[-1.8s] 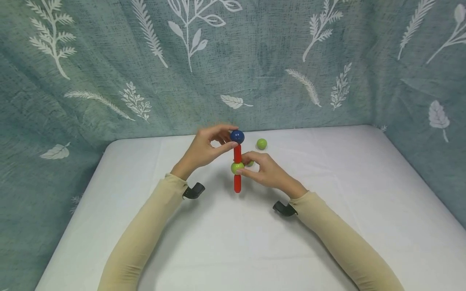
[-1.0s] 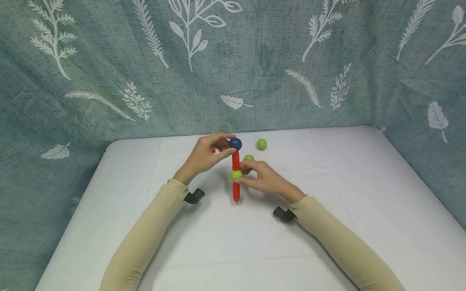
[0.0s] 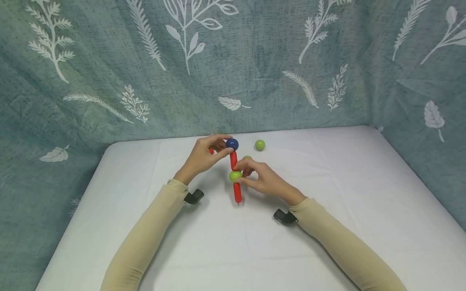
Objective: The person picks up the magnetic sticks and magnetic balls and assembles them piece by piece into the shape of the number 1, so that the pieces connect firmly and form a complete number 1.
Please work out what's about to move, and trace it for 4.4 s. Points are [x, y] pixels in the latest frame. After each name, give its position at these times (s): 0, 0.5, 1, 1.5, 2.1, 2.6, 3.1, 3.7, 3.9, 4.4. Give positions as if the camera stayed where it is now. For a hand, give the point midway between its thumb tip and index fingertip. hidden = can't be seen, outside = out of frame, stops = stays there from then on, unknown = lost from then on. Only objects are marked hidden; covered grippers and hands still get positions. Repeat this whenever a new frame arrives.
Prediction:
magnetic stick-and-ball chain with blue tip: [235, 175] [235, 178] [235, 179] [234, 181] [234, 182] [235, 184] [235, 186] stops
left hand: [238, 145] [238, 146] [237, 149] [236, 151] [235, 154] [235, 158] [235, 164] stops
right hand: [241, 175] [239, 179] [239, 181] [239, 182] [239, 183] [240, 184] [240, 186] [237, 190] stops

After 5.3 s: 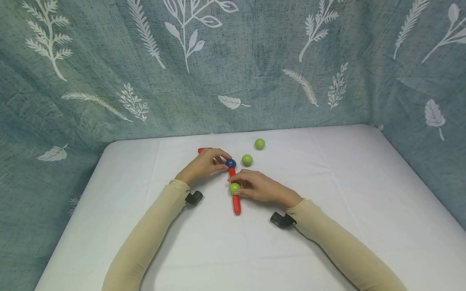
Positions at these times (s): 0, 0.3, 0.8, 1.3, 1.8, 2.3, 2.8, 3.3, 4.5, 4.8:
green magnetic ball: [247, 160] [247, 160] [247, 160] [247, 160] [247, 160] [247, 160] [247, 160] [248, 160] [252, 176] [254, 188]
left hand: [235, 163] [234, 163] [226, 175] [220, 178] [232, 185] [239, 194] [239, 192] [239, 190] [239, 188] [239, 186]
right hand: [237, 187] [240, 184] [258, 164] [261, 161] [260, 161] [254, 156] [251, 158] [251, 158] [255, 174] [257, 187]

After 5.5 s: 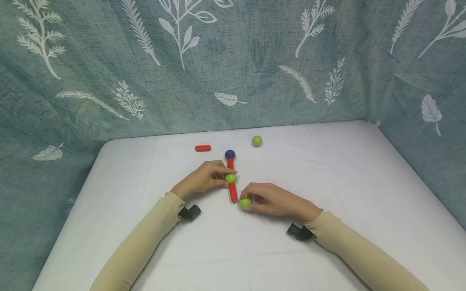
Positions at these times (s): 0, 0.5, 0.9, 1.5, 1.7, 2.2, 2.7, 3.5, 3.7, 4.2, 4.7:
green magnetic ball: [245, 204] [243, 205] [239, 207] [236, 206] stops
left hand: [238, 179] [238, 178] [238, 178] [237, 178] [237, 178] [237, 178] [237, 178] [237, 178] [237, 176] [211, 149] [209, 148]
right hand: [248, 203] [246, 205] [242, 207] [240, 206] stops

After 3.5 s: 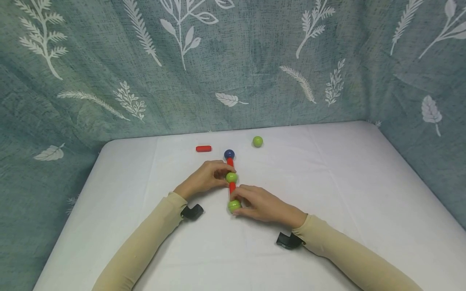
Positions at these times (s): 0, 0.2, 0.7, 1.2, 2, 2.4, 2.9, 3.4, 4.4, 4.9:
green magnetic ball: [234, 206] [234, 207] [235, 206] [234, 205] [235, 206] [235, 205] [234, 203] [235, 196] stops
red magnetic stick: [204, 149] [204, 149] [204, 149] [204, 148] [205, 149] [204, 149] [202, 154] [198, 166] [210, 189] [213, 193]
left hand: [238, 178] [237, 176] [212, 150] [210, 148] [211, 149] [211, 152] [211, 156] [210, 168] [220, 191] [222, 194]
right hand: [238, 207] [238, 207] [238, 207] [239, 206] [240, 205] [239, 205] [239, 203] [240, 196] stops

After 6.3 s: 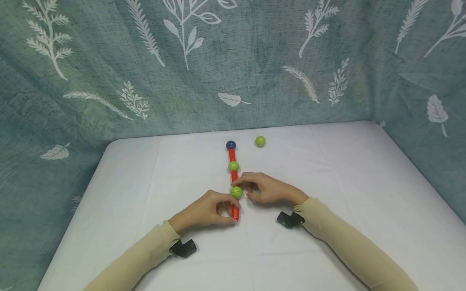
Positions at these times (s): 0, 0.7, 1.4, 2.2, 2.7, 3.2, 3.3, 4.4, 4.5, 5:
left hand: [243, 213] [244, 211] [244, 211] [240, 205] [227, 188] [237, 204] [239, 208] [244, 211] [244, 211] [242, 204]

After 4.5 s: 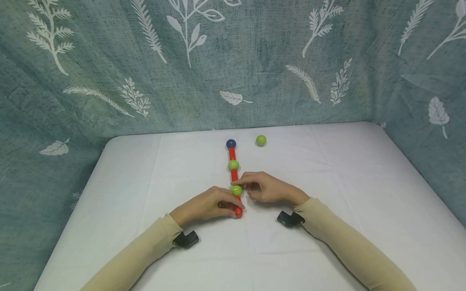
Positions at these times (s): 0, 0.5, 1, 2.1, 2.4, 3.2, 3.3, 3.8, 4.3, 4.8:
magnetic stick-and-ball chain with blue tip: [233, 165] [233, 165] [233, 165] [233, 165] [233, 166] [234, 160] [234, 158] stops
green magnetic ball: [237, 190] [237, 190] [237, 190] [236, 191] [236, 191] [236, 185] [235, 183] [235, 178] stops
red magnetic stick: [238, 209] [238, 208] [238, 208] [237, 208] [237, 207] [237, 200] [237, 198] [237, 193] stops
green magnetic ball: [261, 141] [261, 141] [261, 141] [260, 141] [259, 144] [256, 185] [256, 187] [250, 203] [244, 208] [243, 209]
left hand: [245, 210] [243, 203] [239, 187] [240, 189] [239, 189] [240, 184] [240, 182] stops
right hand: [246, 187] [248, 183] [260, 166] [265, 142] [263, 143] [260, 183] [259, 187] [253, 203] [248, 208] [248, 209]

